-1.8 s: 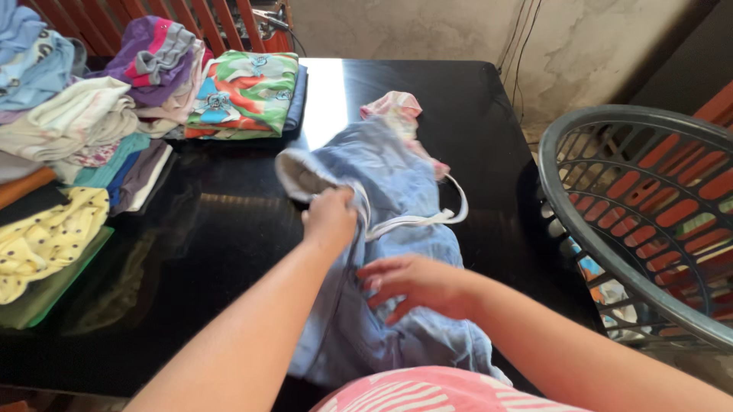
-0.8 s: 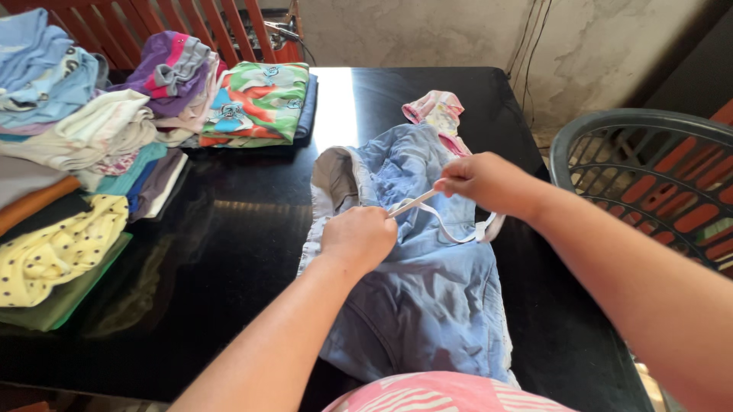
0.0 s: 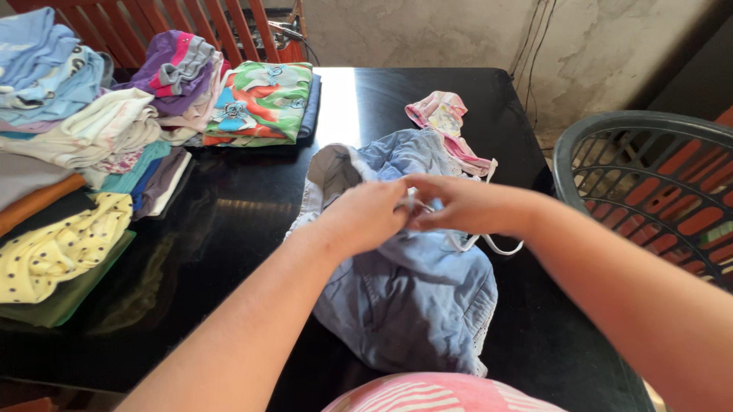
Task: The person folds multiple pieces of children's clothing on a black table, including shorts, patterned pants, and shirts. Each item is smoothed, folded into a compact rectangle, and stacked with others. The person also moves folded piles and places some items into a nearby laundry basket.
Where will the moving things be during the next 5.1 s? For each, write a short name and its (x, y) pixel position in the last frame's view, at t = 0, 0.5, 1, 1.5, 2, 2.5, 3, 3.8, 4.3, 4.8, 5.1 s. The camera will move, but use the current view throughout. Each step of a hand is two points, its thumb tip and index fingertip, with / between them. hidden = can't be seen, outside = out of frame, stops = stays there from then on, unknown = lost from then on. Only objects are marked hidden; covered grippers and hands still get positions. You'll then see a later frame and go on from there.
light blue drawstring shorts: (407, 261) (446, 242) (487, 249) (480, 259) (475, 266) (423, 225) (433, 98) (363, 194) (350, 252) (370, 267) (462, 287)
left hand: (405, 207)/(397, 203) (415, 227)/(409, 209) (432, 231)/(406, 248) (381, 205)/(363, 213) (413, 186)/(401, 185) (292, 169)/(268, 173) (230, 119)/(241, 121) (241, 237)/(234, 227) (174, 240)/(173, 239) (293, 209)/(300, 184) (422, 249)/(436, 219)
right hand: (419, 214)/(401, 188) (471, 143)/(465, 145) (570, 157)/(568, 161) (583, 157)/(578, 158) (452, 180)/(425, 178) (593, 133)/(575, 129) (658, 120)/(655, 133) (467, 206)/(472, 184) (476, 332)/(469, 332) (451, 288)/(439, 272) (470, 246)/(455, 213)

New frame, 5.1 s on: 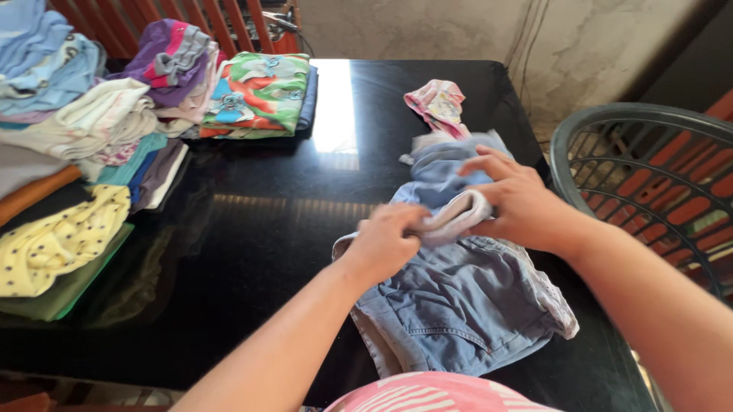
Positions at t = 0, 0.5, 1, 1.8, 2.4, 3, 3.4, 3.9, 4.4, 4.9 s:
light blue drawstring shorts: (458, 275) (497, 182) (432, 258) (407, 119) (411, 227) (408, 225) (397, 244) (383, 257) (400, 258) (222, 238)
left hand: (417, 240)/(429, 210) (340, 205)/(337, 192) (283, 162)/(286, 172) (350, 77)/(347, 52) (346, 290)/(349, 263) (338, 218)/(334, 212) (378, 231)/(381, 203) (370, 247)/(351, 214) (330, 267)/(327, 280) (259, 230)/(291, 223)
right hand: (464, 235)/(448, 203) (641, 103)/(636, 103) (539, 130)/(533, 151) (486, 86)/(476, 61) (476, 279)/(465, 256) (479, 205)/(490, 210) (439, 225)/(426, 205) (416, 261)/(410, 226) (433, 249)/(450, 243) (325, 241)/(309, 236)

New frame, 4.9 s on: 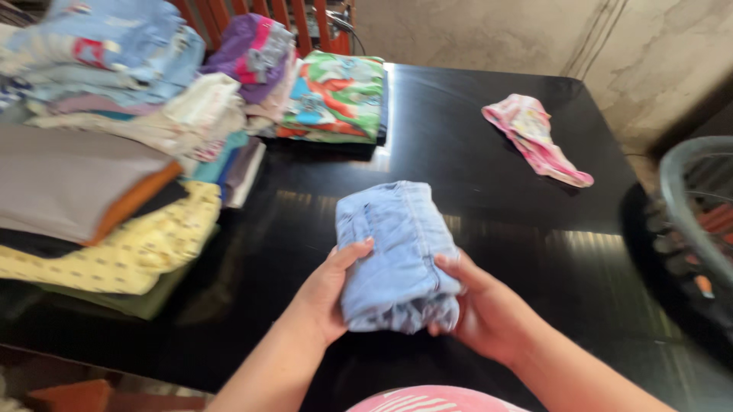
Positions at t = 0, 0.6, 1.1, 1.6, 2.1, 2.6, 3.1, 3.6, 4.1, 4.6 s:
light blue drawstring shorts: (395, 257) (232, 118) outside (243, 9) (247, 21) stops
blue bear-print shirt: (731, 306) (731, 306) (731, 306) (731, 306) (731, 306) (731, 306) (680, 270) (662, 167) (512, 204) (466, 223)
left hand: (368, 238)/(386, 231) (291, 139)/(309, 138) outside/(260, 2) (262, 53)/(273, 67) (404, 153)/(407, 157) (660, 191)/(659, 183) (676, 207)/(681, 194) (616, 144)/(617, 138) (378, 145)/(394, 128) (404, 243)/(398, 212)
right hand: (441, 257)/(412, 248) (342, 178)/(339, 188) (356, 237)/(352, 246) (363, 234)/(359, 241) (454, 232)/(445, 238) outside (652, 244)/(637, 250) (684, 221)/(669, 192) (613, 174)/(580, 185) (541, 252)/(549, 233)

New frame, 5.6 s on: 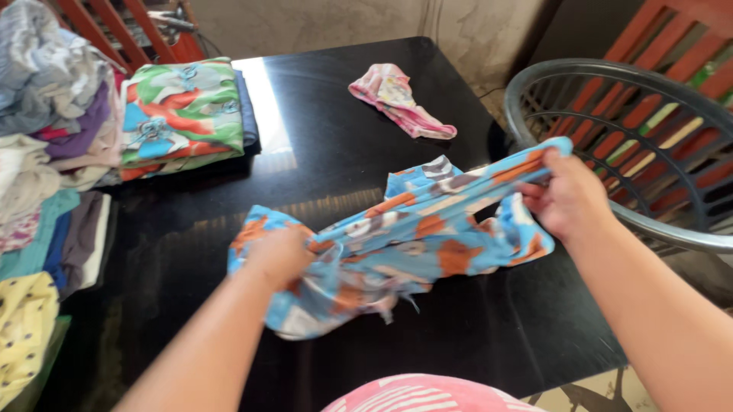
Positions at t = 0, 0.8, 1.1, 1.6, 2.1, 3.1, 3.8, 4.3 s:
blue bear-print shirt: (395, 246) (372, 254) (356, 276) (404, 306) (395, 281) (374, 213) (367, 215) (369, 239)
left hand: (317, 253)/(314, 249) (245, 335)/(226, 353) (269, 299)/(257, 278) (265, 250)/(256, 257) (266, 188)/(244, 195) (248, 135)/(221, 118) (228, 350)/(233, 342) (194, 268)/(191, 281)
right hand: (546, 155)/(534, 159) (590, 255)/(582, 253) (478, 253)/(447, 234) (473, 210)/(475, 194) (499, 149)/(502, 139) (506, 109)/(505, 75) (558, 255)/(552, 250) (537, 154)/(535, 155)

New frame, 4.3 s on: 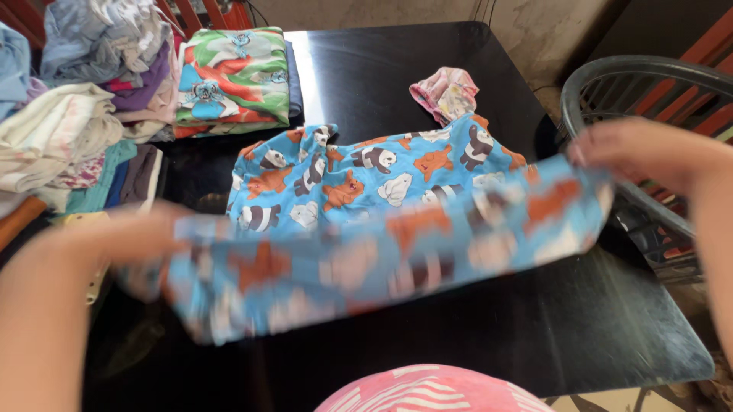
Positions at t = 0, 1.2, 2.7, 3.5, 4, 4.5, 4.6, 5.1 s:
blue bear-print shirt: (384, 229) (386, 282) (363, 249) (352, 282) (351, 281) (347, 248) (343, 204) (366, 293)
left hand: (204, 239)/(200, 251) (246, 211)/(216, 187) (300, 301)/(291, 272) (273, 268)/(270, 259) (292, 264)/(303, 256) (272, 217)/(298, 215) (242, 189)/(265, 189) (272, 263)/(261, 223)
right hand: (575, 157)/(572, 157) (508, 225)/(553, 197) (482, 239)/(503, 233) (366, 269)/(355, 235) (412, 244)/(405, 236) (416, 198)/(400, 200) (427, 169)/(405, 164) (421, 246)/(405, 242)

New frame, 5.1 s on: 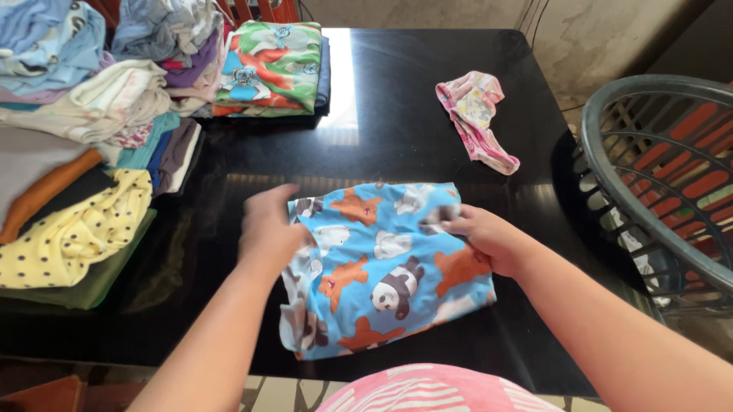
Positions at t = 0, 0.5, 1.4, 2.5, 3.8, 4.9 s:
blue bear-print shirt: (384, 265) (379, 294) (433, 255) (226, 175) outside hidden
left hand: (302, 227)/(296, 190) (370, 218)/(374, 211) (334, 265)/(340, 261) (138, 158)/(114, 123) outside (417, 286)/(425, 261)
right hand: (441, 228)/(426, 224) (436, 289)/(423, 288) (486, 266)/(477, 254) (298, 168)/(315, 158) (88, 17)/outside (418, 301)/(414, 282)

